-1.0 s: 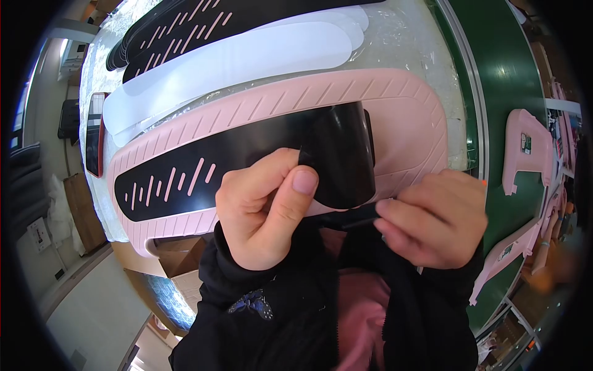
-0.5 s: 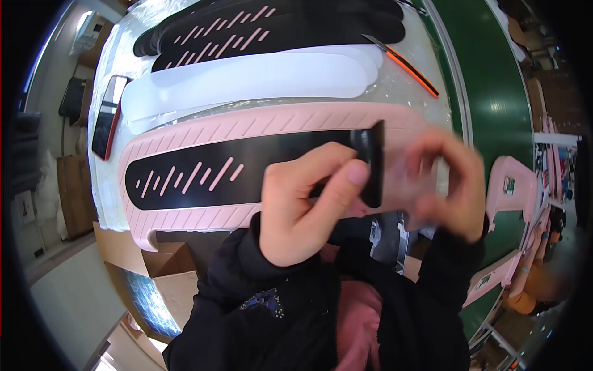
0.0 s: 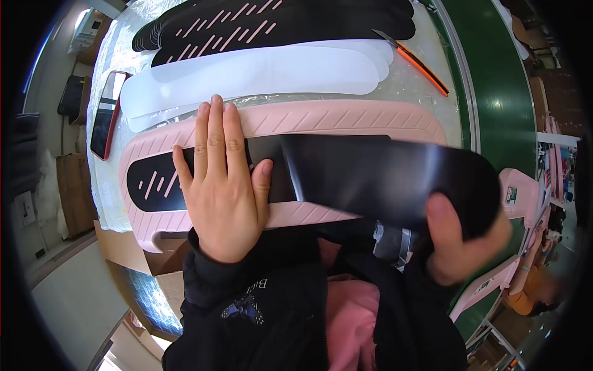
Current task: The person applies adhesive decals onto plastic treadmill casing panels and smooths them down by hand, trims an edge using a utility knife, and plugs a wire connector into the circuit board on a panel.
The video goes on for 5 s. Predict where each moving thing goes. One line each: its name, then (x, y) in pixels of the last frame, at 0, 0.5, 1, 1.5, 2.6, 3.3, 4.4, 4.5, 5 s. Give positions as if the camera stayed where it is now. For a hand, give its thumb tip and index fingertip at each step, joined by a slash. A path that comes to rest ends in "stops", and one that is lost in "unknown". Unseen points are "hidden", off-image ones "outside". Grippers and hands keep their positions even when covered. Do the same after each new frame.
pink plastic casing panel with circuit board: (278, 167) (278, 167) (278, 167) (278, 167) (278, 167) (278, 167) (284, 140) (291, 135) (293, 132)
black adhesive decal with slots: (296, 170) (304, 167) (320, 160) (337, 156) (330, 158) (321, 161) hidden hidden hidden
black cable with white connectors: hidden hidden hidden hidden hidden hidden (446, 5) outside outside
left hand: (265, 155)/(232, 106) (269, 161)/(233, 106) (268, 162)/(234, 105) (271, 158)/(234, 105) (232, 156)/(207, 112) (233, 178)/(209, 117) (208, 137)/(196, 130) (213, 132)/(204, 119) (211, 136)/(207, 114)
right hand: (414, 192)/(437, 171) (419, 165)/(426, 170) (412, 165)/(425, 172) (409, 164)/(423, 167) (258, 231)/(258, 165) (346, 230)/(356, 191) (476, 31)/(478, 18) (438, 9)/outside unknown

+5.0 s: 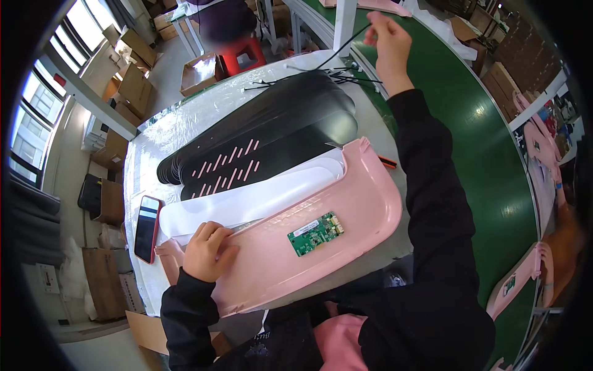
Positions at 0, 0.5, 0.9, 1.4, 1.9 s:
pink plastic casing panel with circuit board: (287, 237) (288, 248) (277, 270) (277, 270) (276, 253)
black cable with white connectors: (341, 48) (337, 173) (404, 265) (344, 283) (403, 221)
left hand: (235, 248)/(230, 234) (234, 254)/(229, 236) (334, 269)/(358, 261) (344, 285)/(348, 297) (165, 275)/(163, 272)
right hand: (368, 21)/(363, 21) (345, 166)/(326, 157) (486, 203)/(498, 115) (353, 289)/(337, 276) (357, 221)/(361, 222)

